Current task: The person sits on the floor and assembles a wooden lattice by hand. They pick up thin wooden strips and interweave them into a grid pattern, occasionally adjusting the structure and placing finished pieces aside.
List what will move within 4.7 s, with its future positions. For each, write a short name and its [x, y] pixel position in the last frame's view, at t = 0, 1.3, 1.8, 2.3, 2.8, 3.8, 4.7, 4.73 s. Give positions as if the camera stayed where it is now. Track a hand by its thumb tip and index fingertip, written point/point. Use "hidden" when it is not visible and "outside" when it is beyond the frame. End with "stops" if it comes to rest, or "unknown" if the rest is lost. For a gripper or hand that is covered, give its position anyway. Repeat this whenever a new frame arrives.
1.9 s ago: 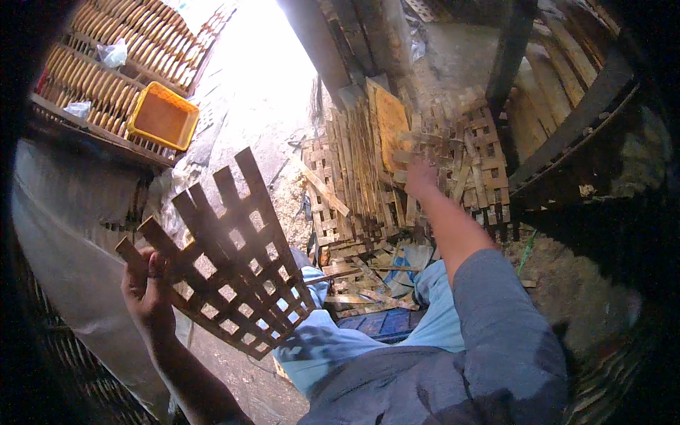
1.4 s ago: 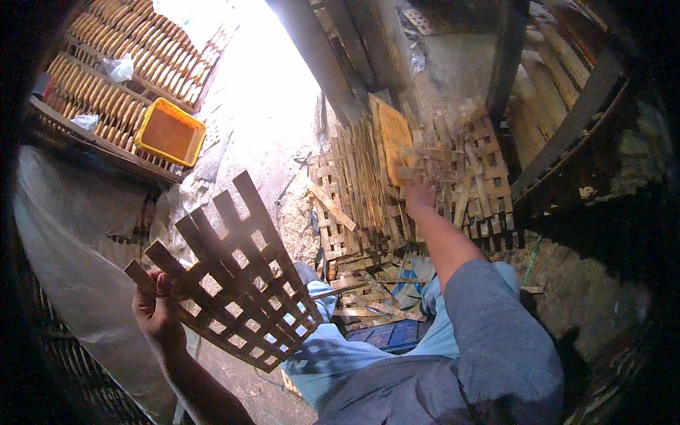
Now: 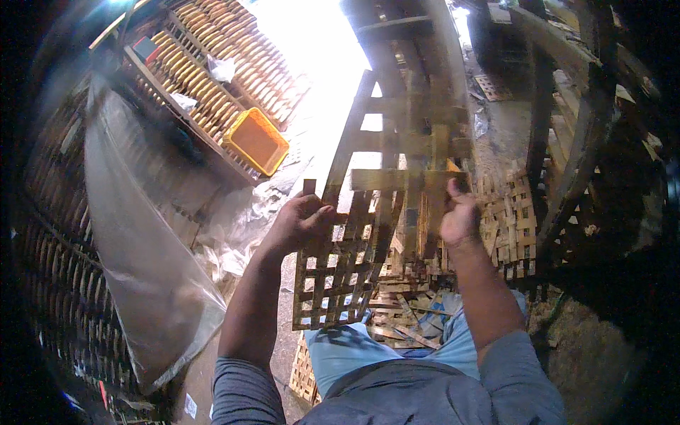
woven bamboo lattice panel: [338, 260] [328, 271] [329, 269] [325, 266] [328, 256] [314, 262] [312, 281] [311, 280]
broken bamboo lattice piece: [409, 138] [466, 260] stops
thin bamboo strip: [404, 181] [340, 165] [326, 184] [320, 198] [310, 200] [286, 219] [241, 246] [241, 246]
left hand: [329, 212]/[323, 217] [277, 234]/[267, 238] [280, 233]/[267, 240] [258, 233]/[252, 219] [251, 221]/[253, 199] [226, 227]/[240, 229] [310, 236]/[303, 231] [309, 234]/[301, 229]
right hand: [455, 179]/[453, 172] [396, 206]/[386, 197] [388, 216]/[385, 204] [386, 214]/[380, 199] [384, 216]/[355, 197] [363, 208]/[351, 196] [325, 228]/[336, 221] [324, 224]/[336, 218]

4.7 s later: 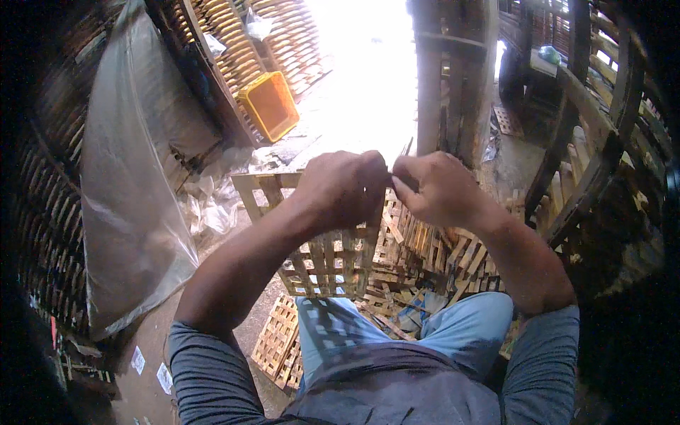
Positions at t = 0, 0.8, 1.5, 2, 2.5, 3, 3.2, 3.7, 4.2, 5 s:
woven bamboo lattice panel: [327, 242] [347, 207] [284, 190] [253, 317] [278, 322] stops
thin bamboo strip: [297, 181] [297, 164] hidden hidden hidden hidden hidden hidden hidden hidden
orange-yellow woven bamboo panel: [450, 205] [450, 205] [450, 205] [450, 205] [450, 205] [450, 205] [450, 205] [450, 205] [450, 196] [478, 197]
left hand: [374, 187]/[367, 180] [372, 146]/[370, 142] [209, 176]/[211, 172] [208, 338]/[212, 339] [241, 353]/[231, 357] [262, 344]/[248, 339] [259, 340]/[243, 334] [261, 327]/[246, 321] [296, 288]/[282, 282] [300, 285]/[287, 279]
right hand: [398, 179]/[405, 178] [399, 139]/[405, 136] [470, 134]/[470, 125] [478, 206]/[481, 211] [434, 269]/[437, 269] [500, 264]/[503, 263] [504, 271]/[507, 267] [501, 245]/[508, 251] [435, 228]/[445, 224] [435, 243]/[447, 238]

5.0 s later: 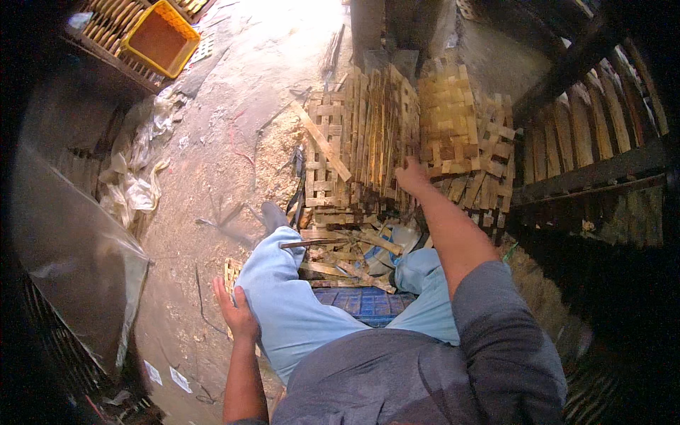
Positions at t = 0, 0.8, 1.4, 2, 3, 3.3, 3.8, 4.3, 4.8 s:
woven bamboo lattice panel: hidden [416, 134] [339, 119] [347, 145] [212, 255] [153, 333] [151, 345] [150, 345] [154, 338]
loose-ended bamboo lattice panel: [407, 122] [431, 147] [416, 141] stops
left hand: [237, 288]/[220, 279] [351, 213]/[347, 200] [289, 187]/[289, 184] [278, 189]/[284, 180] unknown
right hand: [398, 169]/[412, 158] [470, 171]/[459, 147] [415, 211]/[436, 155] [380, 260]/[391, 204] [439, 2]/[326, 83] [96, 165]/[123, 202] [68, 214]/[83, 237] [62, 220]/[74, 235] [62, 211]/[82, 218]

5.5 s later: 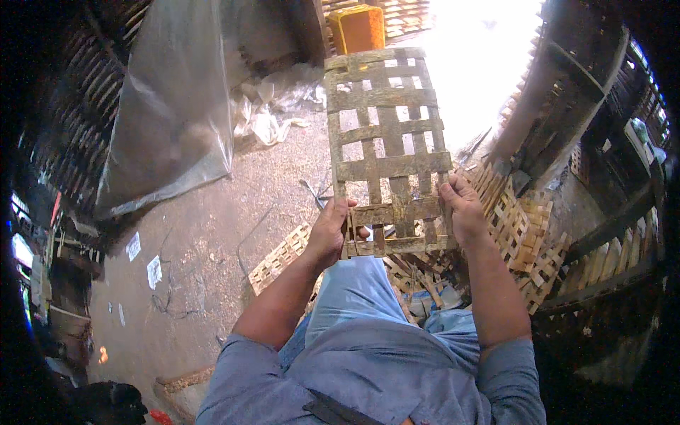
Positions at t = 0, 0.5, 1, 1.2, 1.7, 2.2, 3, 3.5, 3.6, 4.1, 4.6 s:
woven bamboo lattice panel: [390, 154] [386, 163] [329, 177] [275, 195] [307, 247] stops
loose-ended bamboo lattice panel: [507, 225] [507, 225] [507, 225] [507, 225] [507, 225] [509, 226] [540, 221] stops
left hand: [341, 199]/[355, 204] [346, 205]/[354, 209] [285, 179]/[295, 176] [254, 216]/[255, 209] [289, 284]/[296, 291] [289, 279]/[294, 284] [282, 256]/[275, 253] [287, 251]/[275, 248] [281, 254]/[270, 250] [296, 237]/[283, 228] [339, 231]/[323, 210]
right hand: [445, 186]/[438, 185] [436, 194]/[428, 190] [399, 180]/[400, 170] [426, 170]/[427, 158] [487, 259]/[489, 256] [471, 267]/[489, 251] [474, 246]/[493, 240] [481, 228]/[498, 226] [480, 240]/[491, 242] [514, 250]/[517, 251] [512, 236]/[516, 235]

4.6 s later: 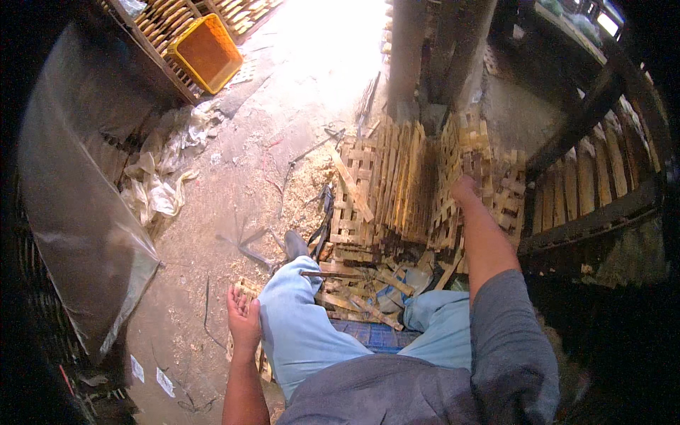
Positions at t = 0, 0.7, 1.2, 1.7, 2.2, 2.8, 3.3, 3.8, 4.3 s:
loose-ended bamboo lattice panel: [478, 193] [478, 193] [478, 193] [478, 193] [478, 193] [478, 193] [478, 193] [478, 193] [453, 183]
yellowish open-ended lattice panel: [448, 183] [459, 173] [401, 186] [486, 155] [373, 167] [259, 186] [234, 202] [265, 200] [272, 199]
brown woven lattice panel: hidden hidden [341, 155] [338, 200] [407, 251] stops
left hand: [255, 301]/[231, 286] [369, 247]/[363, 230] [339, 233]/[345, 234] [314, 249]/[319, 254] [328, 220]/[324, 192] [186, 236]/[193, 211] [218, 247]/[220, 231] [250, 226]/[246, 223] [256, 224]/[255, 223]
right hand: [454, 185]/[459, 181] [495, 227]/[493, 212] [460, 231]/[451, 222] [511, 224]/[505, 212] [448, 264]/[442, 248] [320, 189]/[312, 170] [372, 204]/[369, 193] [493, 229]/[492, 231] [476, 227]/[477, 214]

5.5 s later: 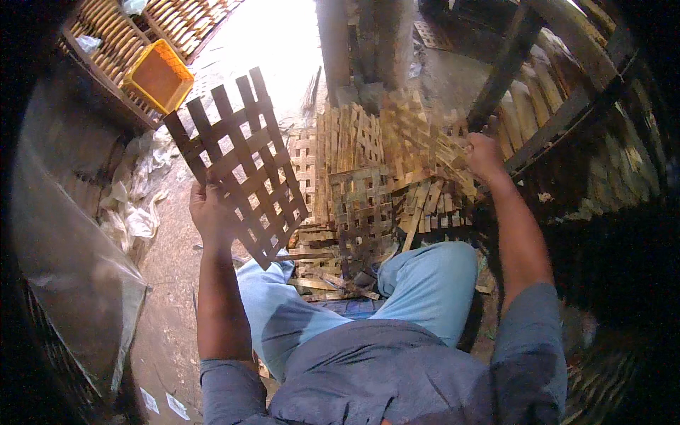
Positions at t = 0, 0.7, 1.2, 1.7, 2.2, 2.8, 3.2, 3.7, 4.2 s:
loose-ended bamboo lattice panel: [425, 143] [422, 144] [389, 213] [389, 213] [389, 213] hidden hidden hidden hidden
yellowish open-ended lattice panel: [242, 165] [227, 175] [220, 171] [228, 196] [234, 214] [212, 230] [202, 237] [194, 241] [190, 241]
flat bamboo strip: [446, 143] [452, 139] [481, 72] [355, 61] [219, 65] [206, 88] [171, 96] [151, 117] [144, 142]
left hand: [209, 173]/[218, 173] [196, 196]/[200, 191] [173, 187]/[190, 184] [163, 186]/[181, 192] [170, 196]/[188, 201] [170, 199]/[190, 204] [174, 208]/[180, 208] [153, 183]/[153, 180] [148, 184]/[151, 178]
right hand: [469, 145]/[465, 139] [480, 132]/[477, 127] [494, 107]/[497, 100] [361, 51]/[349, 40] [269, 104]/[253, 100] [244, 120]/[221, 96] [213, 124]/[191, 96] [200, 134]/[173, 109] [209, 152]/[170, 135]

